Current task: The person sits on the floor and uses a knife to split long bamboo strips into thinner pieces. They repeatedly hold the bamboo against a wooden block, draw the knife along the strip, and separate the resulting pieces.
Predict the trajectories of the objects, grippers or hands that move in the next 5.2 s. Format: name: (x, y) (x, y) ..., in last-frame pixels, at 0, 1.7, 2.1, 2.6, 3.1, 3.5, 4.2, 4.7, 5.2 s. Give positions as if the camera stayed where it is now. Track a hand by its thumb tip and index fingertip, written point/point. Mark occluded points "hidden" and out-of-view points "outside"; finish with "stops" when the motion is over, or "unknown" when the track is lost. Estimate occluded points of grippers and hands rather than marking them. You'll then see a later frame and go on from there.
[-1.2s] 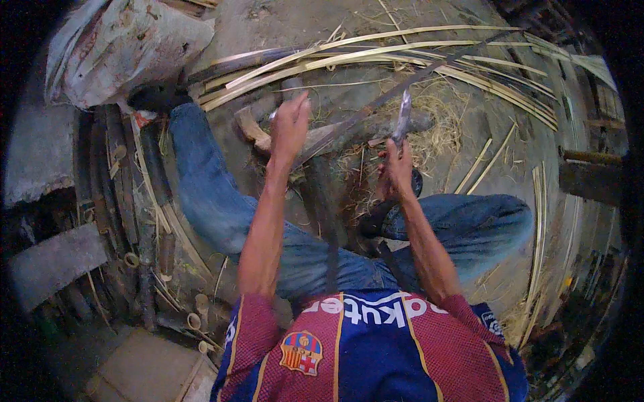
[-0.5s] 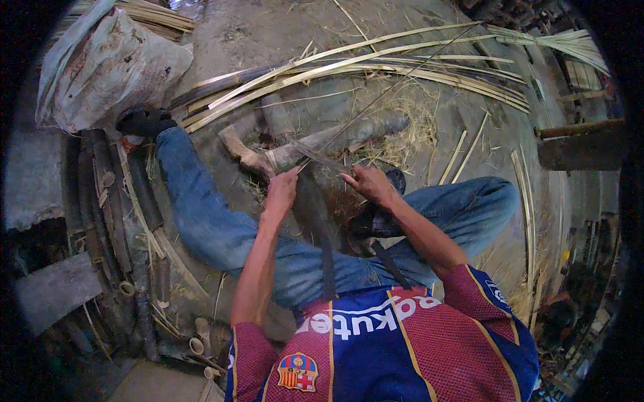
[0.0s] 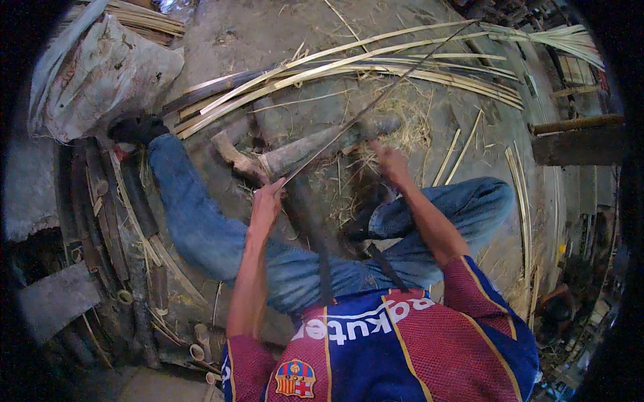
long bamboo strip: (366, 109) (358, 103) (334, 117) (316, 163) (311, 166) (316, 163) (326, 128) (326, 139) (318, 140)
large knife: (364, 136) (351, 137) (374, 105) (368, 121) (302, 201) (362, 134) (385, 119) (363, 133) (317, 180)
left hand: (279, 190)/(283, 178) (280, 198)/(272, 208) (233, 240)/(224, 255) (221, 273)/(202, 256) (270, 220)/(268, 210) (265, 225)/(263, 214) (227, 243)/(222, 249) (275, 188)/(272, 202) (281, 184)/(273, 202)
right hand: (370, 150)/(377, 158) (367, 139)/(379, 145) (378, 119)/(388, 132) (371, 131)/(382, 146) (323, 201)/(336, 205) (364, 154)/(374, 165) (386, 132)/(379, 151) (367, 147)/(376, 161) (340, 173)/(350, 183)

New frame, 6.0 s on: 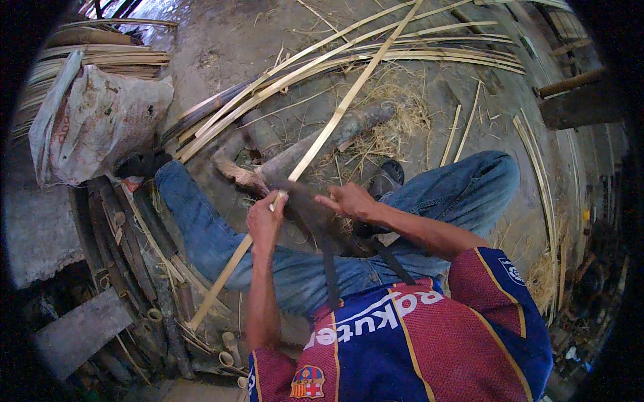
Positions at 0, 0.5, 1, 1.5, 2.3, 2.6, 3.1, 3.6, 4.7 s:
long bamboo strip: (310, 154) (309, 161) (299, 182) (297, 184) (301, 191) (298, 189) (286, 178) (273, 206) (285, 192)
large knife: (305, 193) (355, 124) (337, 143) (334, 157) (372, 117) (412, 117) (369, 100) (351, 125) (336, 167)
left hand: (285, 198)/(275, 193) (276, 212)/(270, 206) (267, 206)/(258, 206) (280, 213)/(276, 233) (271, 231)/(262, 246) (270, 233)/(262, 244) (283, 188)/(286, 198) (261, 230)/(260, 238) (273, 219)/(267, 230)
right hand: (326, 188)/(341, 192) (362, 143)/(374, 151) (347, 154)/(363, 166) (355, 153)/(372, 164) (375, 131)/(386, 143) (410, 119)/(410, 135) (378, 114)/(383, 126) (356, 135)/(367, 149) (351, 170)/(371, 171)

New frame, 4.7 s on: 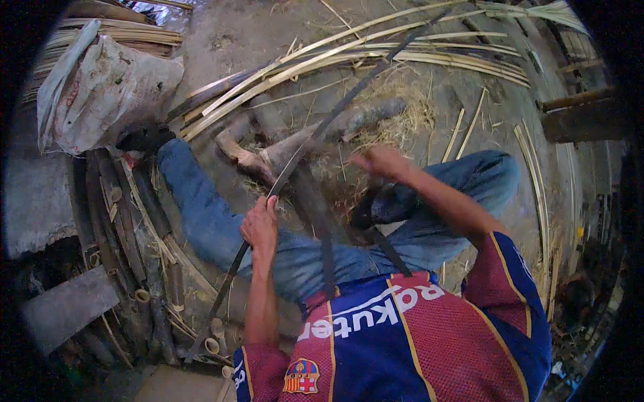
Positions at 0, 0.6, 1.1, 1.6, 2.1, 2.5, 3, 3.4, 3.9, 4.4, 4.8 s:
long bamboo strip: (288, 171) (295, 160) (297, 161) (302, 153) (295, 175) (296, 176) (298, 173) (300, 170) (301, 175) (300, 178) (292, 172)
large knife: (340, 153) (381, 90) (383, 86) (413, 72) (309, 164) (317, 179) (364, 113) (331, 146) (358, 119) (370, 112) (427, 85)
left hand: (274, 198)/(266, 209) (265, 210)/(260, 218) (266, 209)/(260, 220) (266, 210)/(260, 216) (283, 199)/(274, 191) (282, 193)/(279, 196) (263, 217)/(255, 218) (296, 185)/(288, 176) (277, 206)/(275, 199) (276, 213)/(273, 204) (276, 196)/(277, 210)
right hand: (355, 157)/(373, 160) (388, 103)/(405, 113) (388, 96)/(405, 105) (410, 84)/(422, 99) (324, 172)/(340, 182) (341, 171)/(358, 178) (373, 128)/(384, 141) (348, 152)/(363, 159) (367, 133)/(379, 142) (386, 115)/(398, 127) (429, 86)/(420, 107)

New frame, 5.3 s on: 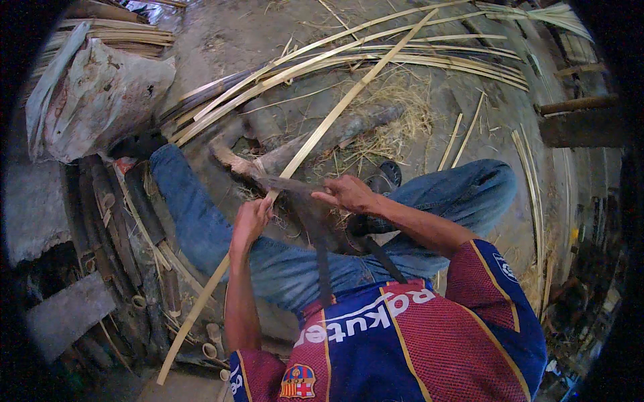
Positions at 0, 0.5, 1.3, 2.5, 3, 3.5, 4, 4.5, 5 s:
long bamboo strip: (279, 185) (276, 199) (275, 201) (278, 184) (267, 196) (261, 201) (266, 207) stops
large knife: (299, 188) (355, 122) (373, 120) (350, 120) (345, 124) (322, 157) (342, 152) (360, 135) (387, 114)
left hand: (268, 200)/(267, 217) (263, 212)/(262, 230) (253, 227)/(251, 246) (289, 175)/(279, 184) (214, 241)/(200, 236) (290, 173)/(279, 189) (271, 212)/(261, 228) (266, 213)/(256, 231) (266, 211)/(259, 206)
right hand: (319, 191)/(333, 191) (359, 138)/(373, 152) (383, 134)/(390, 145) (358, 135)/(370, 146) (356, 136)/(369, 151) (341, 164)/(357, 174) (364, 153)/(375, 157) (375, 138)/(386, 145) (393, 124)/(395, 143)

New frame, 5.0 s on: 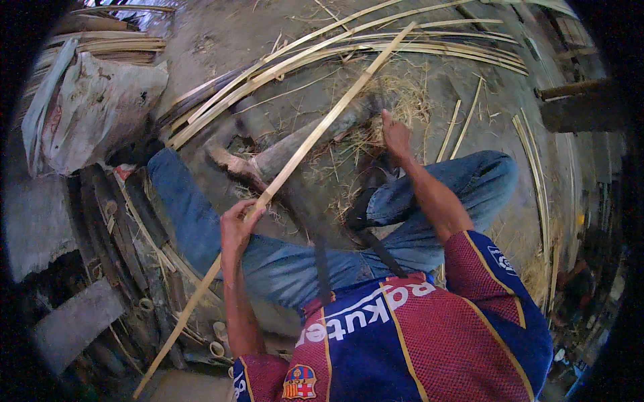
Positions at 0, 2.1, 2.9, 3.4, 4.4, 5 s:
long bamboo strip: (260, 205) (263, 208) (273, 194) (270, 195) (262, 200) (261, 202)
large knife: (382, 104) (312, 173) (358, 96) (364, 93) (320, 154) (315, 164)
left hand: (263, 208)/(256, 204) (265, 202)/(259, 210) (268, 204)/(262, 211) (266, 207)/(260, 214) (267, 193)/(261, 201) (269, 194)/(262, 200)
right hand: (389, 113)/(393, 132) (331, 179)/(345, 177) (367, 100)/(389, 105) (381, 90)/(399, 97) (334, 163)/(345, 173) (328, 176)/(338, 187)

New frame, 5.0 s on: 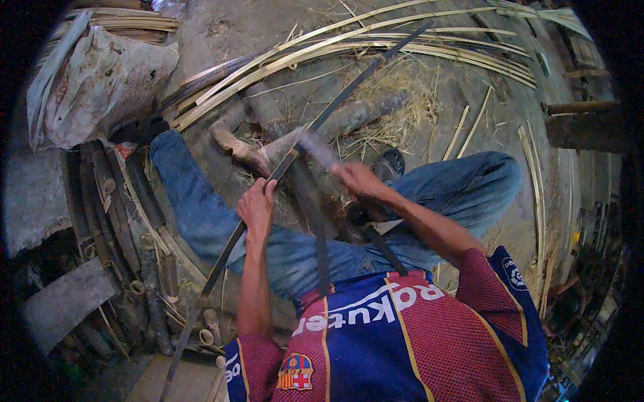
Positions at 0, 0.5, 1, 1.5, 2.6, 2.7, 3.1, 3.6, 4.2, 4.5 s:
long bamboo strip: (266, 188) (269, 190) (268, 193) (268, 193) (264, 187) (263, 187) (263, 187) (265, 189) (279, 183) (284, 184)
large knife: (322, 155) (320, 154) (322, 144) (321, 147) (334, 141) (313, 177) (310, 179) (327, 149) (350, 120) (332, 140)
left hand: (273, 181)/(265, 187) (278, 183)/(271, 183) (281, 144)/(280, 149) (62, 170)/(66, 167) (279, 171)/(272, 179) (279, 172)/(270, 180) (279, 172)/(268, 180) (280, 174)/(271, 184) (300, 176)/(291, 161) (300, 173)/(294, 165)
right hand: (334, 167)/(343, 180) (332, 168)/(338, 184) (330, 158)/(327, 167) (330, 159)/(335, 169) (346, 156)/(363, 159) (331, 180)/(347, 182) (333, 179)/(350, 182) (346, 154)/(363, 162) (355, 131)/(365, 148) (343, 155)/(357, 163)

